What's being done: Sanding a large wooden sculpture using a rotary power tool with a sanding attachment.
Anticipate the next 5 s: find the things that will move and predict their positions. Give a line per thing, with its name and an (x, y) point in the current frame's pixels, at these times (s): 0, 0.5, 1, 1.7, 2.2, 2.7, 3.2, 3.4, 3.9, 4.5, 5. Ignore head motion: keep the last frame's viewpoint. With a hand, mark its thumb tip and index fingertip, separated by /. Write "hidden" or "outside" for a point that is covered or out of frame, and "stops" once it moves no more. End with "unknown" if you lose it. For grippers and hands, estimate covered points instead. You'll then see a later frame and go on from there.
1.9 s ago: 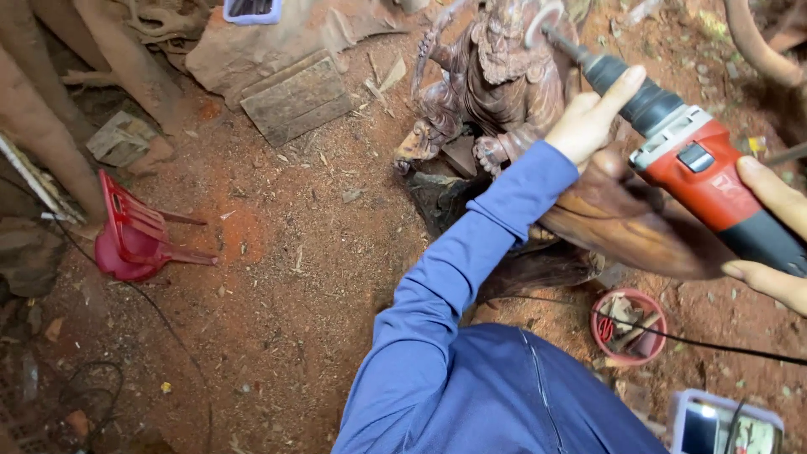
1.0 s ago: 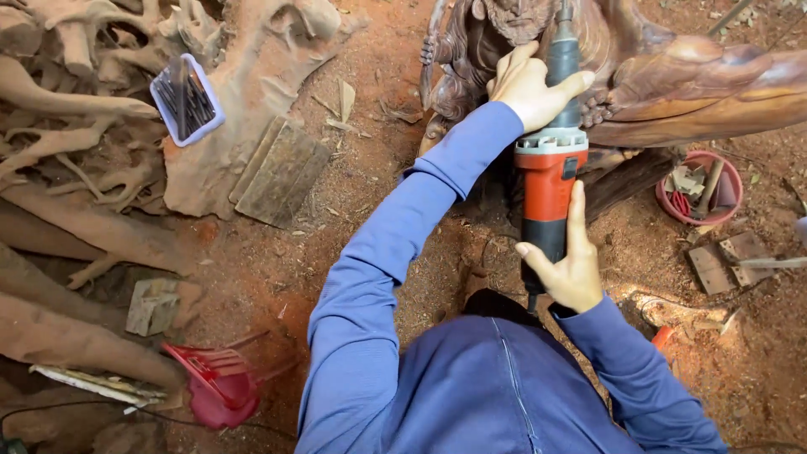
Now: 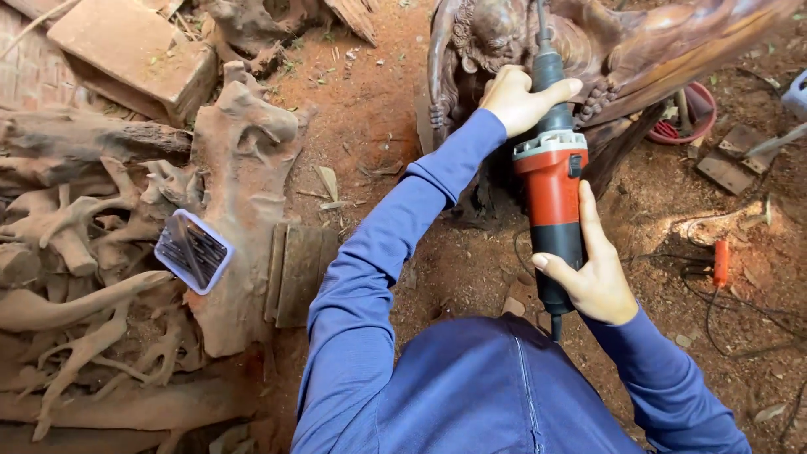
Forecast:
red and black corded rotary sander: (551, 166) (549, 166) (545, 163) (538, 165) (534, 161) (540, 171) (550, 170) (552, 168) (560, 173) (567, 173) (574, 177)
left hand: (579, 84)/(547, 113) (565, 81)/(550, 107) (563, 85)/(547, 101) (544, 86)/(532, 102) (537, 81)/(528, 94) (526, 94)/(524, 70) (529, 94)/(526, 69) (530, 95)/(527, 70) (530, 101)/(521, 70) (535, 104)/(522, 70) (541, 108)/(523, 73)
right hand: (538, 257)/(586, 182) (544, 262)/(587, 178) (539, 258)/(579, 173) (536, 262)/(571, 173) (537, 258)/(567, 167) (554, 264)/(574, 176) (568, 263)/(586, 174) (573, 259)/(589, 173) (586, 263)/(597, 179) (595, 263)/(607, 176) (603, 270)/(616, 182)

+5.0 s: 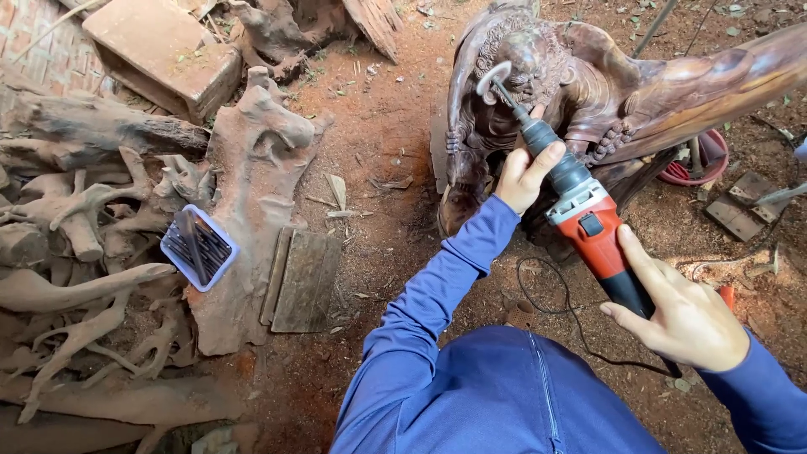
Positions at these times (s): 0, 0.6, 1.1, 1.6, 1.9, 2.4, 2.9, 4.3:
red and black corded rotary sander: (584, 216) (578, 191) (589, 204) (590, 205) (588, 200) (589, 202) (587, 196) (560, 301)
left hand: (557, 146)/(541, 108) (556, 117)/(556, 126) (557, 133)/(546, 106) (558, 135)/(540, 103) (556, 130)/(559, 125) (557, 133)/(548, 112) (557, 125)/(561, 134) (540, 229)/(535, 240)
right hand: (606, 311)/(626, 225) (600, 289)/(618, 196) (619, 305)/(630, 208) (626, 305)/(635, 209) (625, 301)/(631, 204) (628, 303)/(634, 207) (621, 294)/(628, 199) (593, 351)/(578, 295)

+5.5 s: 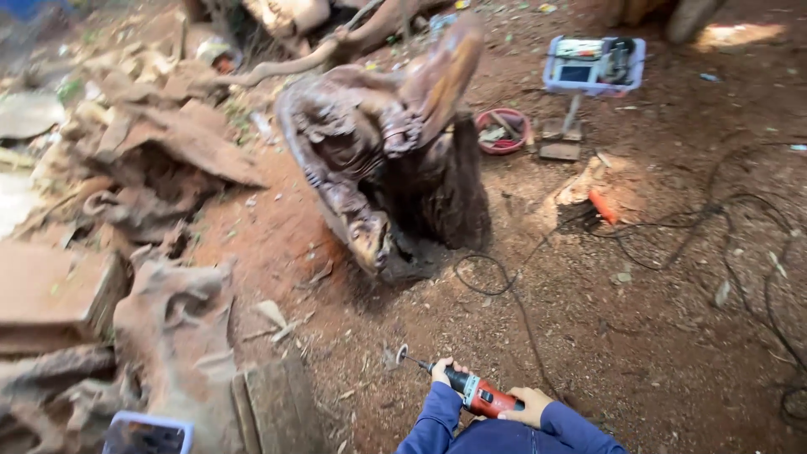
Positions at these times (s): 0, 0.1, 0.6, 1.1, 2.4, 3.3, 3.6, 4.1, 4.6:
red and black corded rotary sander: (477, 395) (486, 394) (563, 394) (560, 389) (555, 306) (525, 326) stops
left hand: (453, 353)/(453, 365) (465, 352)/(466, 362) (544, 344)/(543, 354) (529, 347)/(530, 354) (518, 278)/(524, 283) (493, 297)/(496, 303) (488, 294)/(493, 303) (492, 289)/(498, 297) (495, 291)/(500, 300)
right hand: (497, 415)/(503, 398) (507, 417)/(513, 398) (585, 415)/(583, 394) (589, 405)/(583, 391) (584, 310)/(578, 304) (553, 333)/(550, 327) (546, 331)/(549, 326) (549, 328)/(550, 322) (551, 329)/(557, 325)

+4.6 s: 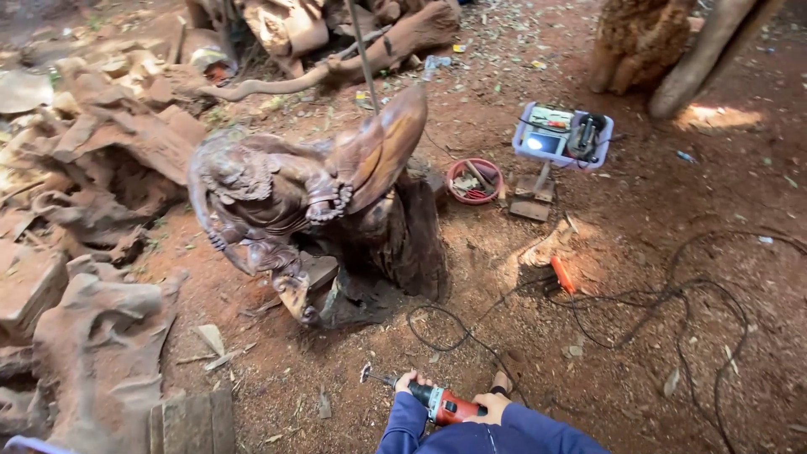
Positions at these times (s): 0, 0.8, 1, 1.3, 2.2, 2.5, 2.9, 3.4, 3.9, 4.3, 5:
red and black corded rotary sander: (440, 405) (437, 407) (440, 404) (444, 404) outside outside outside (250, 413) (216, 416) (207, 420) (246, 433)
left hand: (416, 365)/(417, 377) (407, 372)/(410, 384) (403, 373)/(410, 384) (400, 383)/(408, 393) outside outside (239, 444)/(248, 453) (223, 392)/(226, 402) (215, 376)/(211, 387) (208, 380)/(201, 392) (245, 384)/(247, 396)
right hand: (462, 418)/(472, 411) (460, 418)/(469, 407) (465, 409)/(469, 398) (470, 402)/(468, 392) outside outside (293, 451)/(308, 430) (265, 413)/(284, 400) (217, 428)/(247, 420) (208, 435)/(238, 424) outside/(277, 444)

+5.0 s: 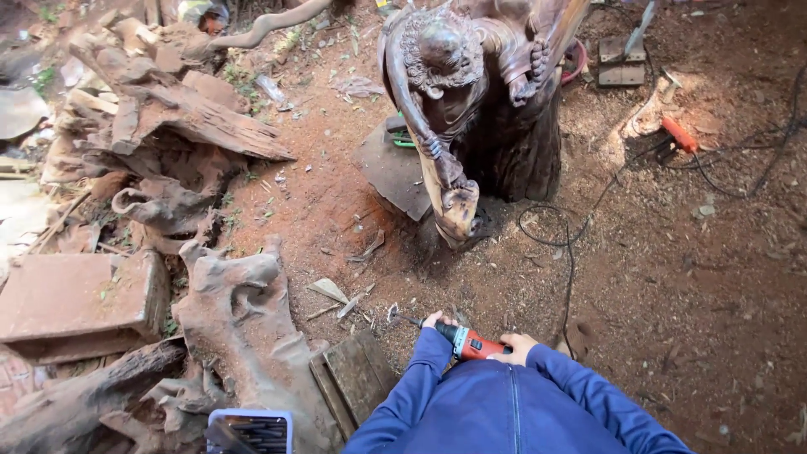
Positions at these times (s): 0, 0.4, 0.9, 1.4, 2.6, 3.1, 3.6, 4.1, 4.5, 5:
red and black corded rotary sander: (465, 343) (556, 329) (601, 300) (611, 255) (633, 241) (635, 205) (660, 176) (685, 14) outside outside
left hand: (443, 302)/(450, 311) (538, 279)/(544, 288) (580, 254)/(583, 261) (579, 217)/(584, 224) (585, 226)/(596, 234) (589, 177)/(591, 186) (627, 140)/(629, 138) outside outside outside
right hand: (489, 358)/(496, 346) (583, 349)/(582, 334) (631, 314)/(627, 308) (643, 261)/(638, 260) (662, 234)/(645, 225) (645, 208)/(627, 215) (663, 177)/(639, 181) (755, 43)/outside outside (757, 0)/outside

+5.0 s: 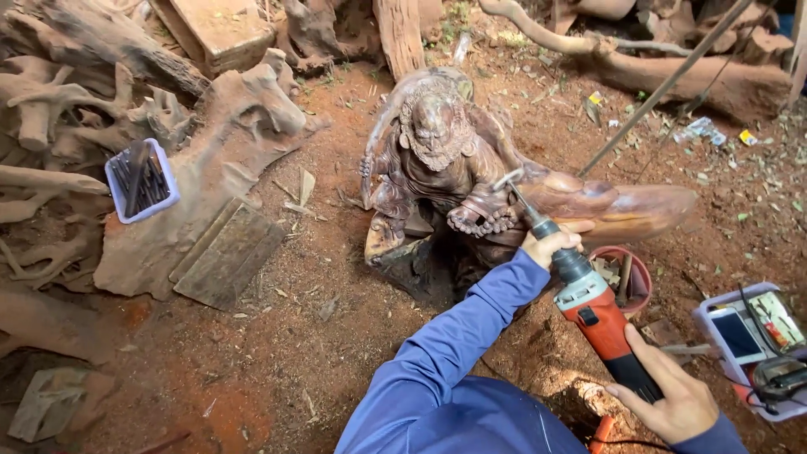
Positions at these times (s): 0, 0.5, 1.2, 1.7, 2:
left hand: (575, 239)/(583, 240) (572, 240)/(585, 235) (570, 239)/(582, 239) (575, 238)/(589, 226) (576, 236)/(591, 226)

